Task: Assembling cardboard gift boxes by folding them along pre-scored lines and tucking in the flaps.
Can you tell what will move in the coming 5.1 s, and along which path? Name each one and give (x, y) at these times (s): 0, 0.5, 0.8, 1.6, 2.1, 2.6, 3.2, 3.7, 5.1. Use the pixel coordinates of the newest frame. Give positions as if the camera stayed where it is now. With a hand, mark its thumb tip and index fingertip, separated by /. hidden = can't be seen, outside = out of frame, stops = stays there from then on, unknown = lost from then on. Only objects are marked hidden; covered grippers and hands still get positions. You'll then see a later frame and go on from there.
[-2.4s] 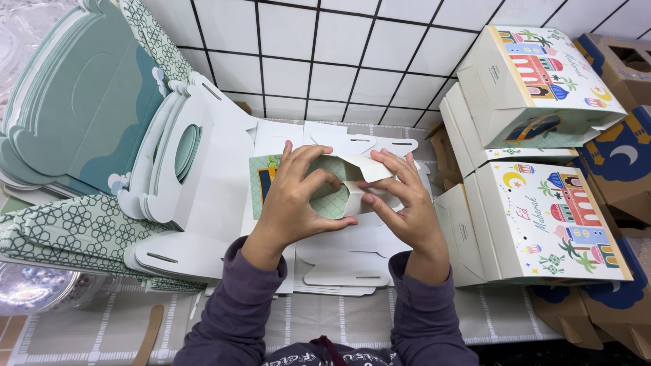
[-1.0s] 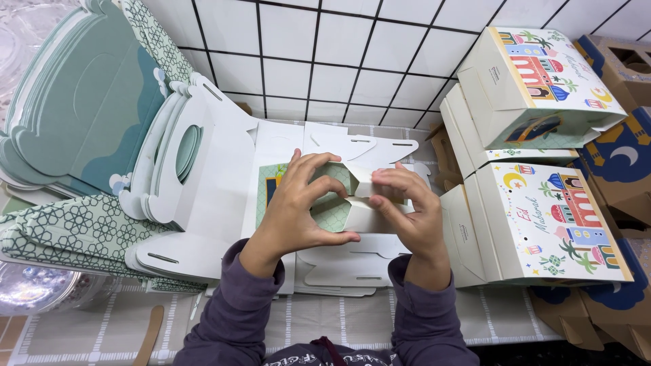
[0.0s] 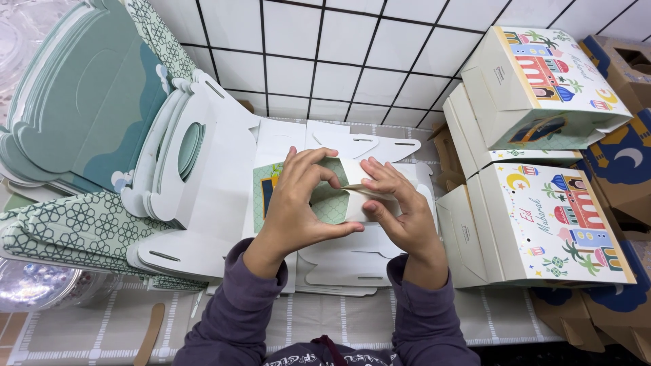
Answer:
Eid Mubarak cardboard gift box: (331, 195) (331, 195) (351, 182) (334, 190) (334, 190) (337, 216) (343, 228) (346, 228) (341, 183)
left hand: (362, 227)/(339, 188) (363, 225)/(351, 177) (306, 183)/(285, 144) (256, 177)/(253, 133) (257, 179)/(251, 134) (267, 174)/(271, 139) (277, 176)/(288, 144) (281, 178)/(290, 143) (289, 198)/(267, 152)
right hand: (361, 204)/(362, 184) (360, 201)/(360, 183) (410, 210)/(434, 176) (378, 243)/(415, 185) (377, 244)/(411, 197) (423, 236)/(414, 224) (439, 244)/(428, 239) (427, 231)/(479, 208) (385, 229)/(409, 190)

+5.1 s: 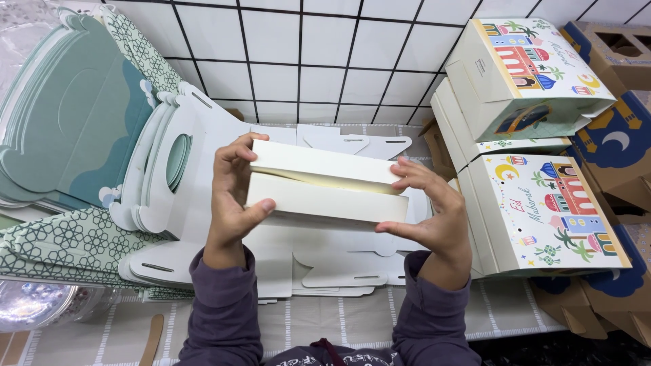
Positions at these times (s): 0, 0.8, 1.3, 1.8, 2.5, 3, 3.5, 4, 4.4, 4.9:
Eid Mubarak cardboard gift box: (325, 185) (337, 197) (337, 207) (333, 211) (330, 209) (336, 188) (316, 195) (350, 178) (341, 189) (322, 176)
left hand: (274, 203)/(250, 159) (267, 183)/(255, 148) (261, 182)/(261, 150) (257, 173)/(261, 146) (258, 171)/(261, 143) (279, 185)/(262, 154) (345, 214)/(329, 177) (316, 199)/(293, 164) (263, 188)/(269, 152) (229, 154)/(250, 140)
right hand: (373, 228)/(394, 188) (384, 233)/(406, 185) (385, 278)/(405, 205) (371, 284)/(401, 194) (373, 250)/(406, 202) (381, 213)/(397, 193) (348, 204)/(347, 187) (421, 174)/(422, 150) (424, 181)/(424, 170) (384, 223)/(403, 161)

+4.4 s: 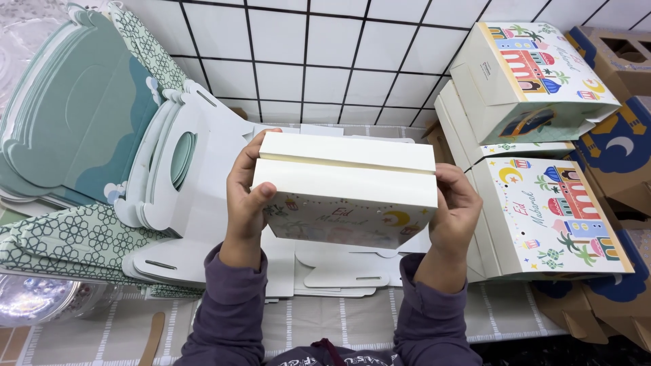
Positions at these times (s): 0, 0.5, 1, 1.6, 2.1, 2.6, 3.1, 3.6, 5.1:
Eid Mubarak cardboard gift box: (347, 190) (328, 177) (336, 183) (345, 178) (330, 172) (340, 165) stops
left hand: (270, 188)/(275, 152) (236, 153)/(256, 139) (269, 196)/(261, 162) (274, 160)/(278, 157) (273, 150)/(278, 131) (283, 146)/(294, 138) (286, 141)/(293, 130) (285, 140)/(294, 132) (310, 144)/(304, 131)
right hand: (430, 184)/(429, 173) (390, 225)/(409, 163) (417, 178)/(417, 160) (416, 162)/(410, 157) (394, 156)/(385, 151) (397, 150)/(391, 142) (393, 144)/(385, 140) (405, 146)/(393, 132) (380, 142)/(386, 123)

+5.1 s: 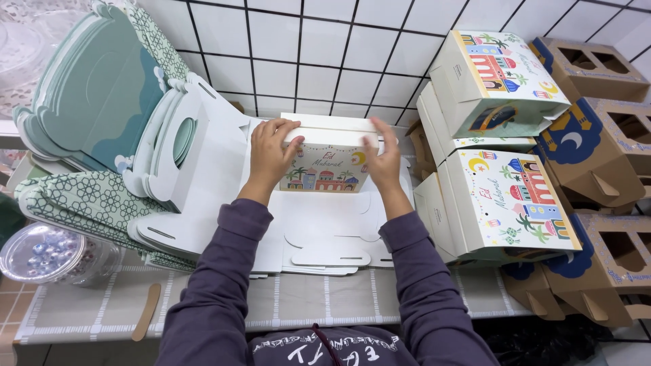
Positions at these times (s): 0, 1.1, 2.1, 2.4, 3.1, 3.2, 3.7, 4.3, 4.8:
Eid Mubarak cardboard gift box: (328, 156) (325, 154) (325, 155) (325, 155) (326, 155) (326, 155) (327, 155) (306, 163) (311, 168)
left hand: (302, 135)/(297, 124) (279, 134)/(279, 123) (281, 136)/(279, 134) (280, 136)/(278, 134) (282, 136)/(279, 134) (282, 136)/(280, 135) (284, 136)/(281, 133) (259, 131)/(269, 129) (258, 144)/(269, 138)
right hand: (365, 135)/(371, 119) (371, 144)/(367, 138) (368, 132)/(367, 138) (369, 133)/(368, 137) (373, 140)/(367, 135) (372, 140)/(367, 135) (372, 139)/(368, 135) (341, 163)/(336, 145) (341, 158)/(339, 149)

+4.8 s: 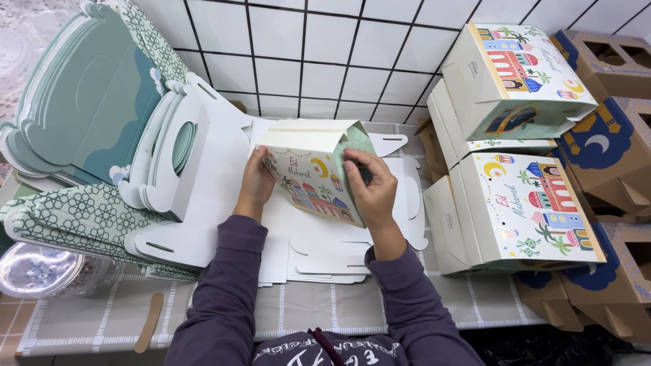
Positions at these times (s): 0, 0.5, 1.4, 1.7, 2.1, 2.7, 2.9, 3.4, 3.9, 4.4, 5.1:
Eid Mubarak cardboard gift box: (316, 171) (328, 194) (328, 201) (330, 200) (330, 201) (330, 198) (328, 197) (327, 196) (327, 196) (327, 197) (361, 194)
left hand: (261, 145)/(273, 138) (284, 147)/(285, 125) (305, 160)/(331, 161) (308, 160)/(332, 160) (309, 163)/(333, 160) (315, 161)/(336, 157) (338, 183)/(335, 157) (327, 177)/(335, 157) (324, 179)/(335, 163) (325, 180)/(336, 164) (315, 172)/(281, 121)
right hand: (349, 163)/(347, 153) (329, 178)/(354, 144) (358, 165)/(339, 162) (358, 166)/(337, 164) (359, 168)/(337, 168) (334, 179)/(342, 159) (335, 177)/(345, 155) (337, 177)/(342, 175) (336, 183)/(343, 174) (336, 183)/(353, 174) (408, 178)/(403, 172)

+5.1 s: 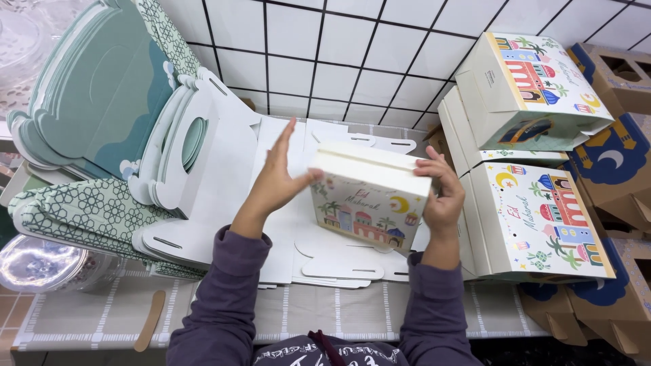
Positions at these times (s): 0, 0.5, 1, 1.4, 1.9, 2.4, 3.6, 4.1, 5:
Eid Mubarak cardboard gift box: (370, 196) (350, 179) (320, 177) (317, 179) (336, 170) (329, 169) (330, 170) (336, 179) (407, 175)
left hand: (328, 173)/(293, 119) (337, 195)/(295, 119) (350, 202)/(334, 161) (346, 203)/(337, 166) (304, 184)/(308, 129) (307, 157)/(302, 141) (303, 158)/(303, 146) (309, 171)/(283, 133) (318, 181)/(322, 172)
right hand: (419, 182)/(414, 176) (411, 169)/(412, 153) (393, 159)/(383, 152) (365, 169)/(357, 158) (370, 173)/(373, 148) (343, 172)/(356, 145) (349, 165)/(354, 147) (360, 194)/(365, 169) (392, 237)/(483, 252)

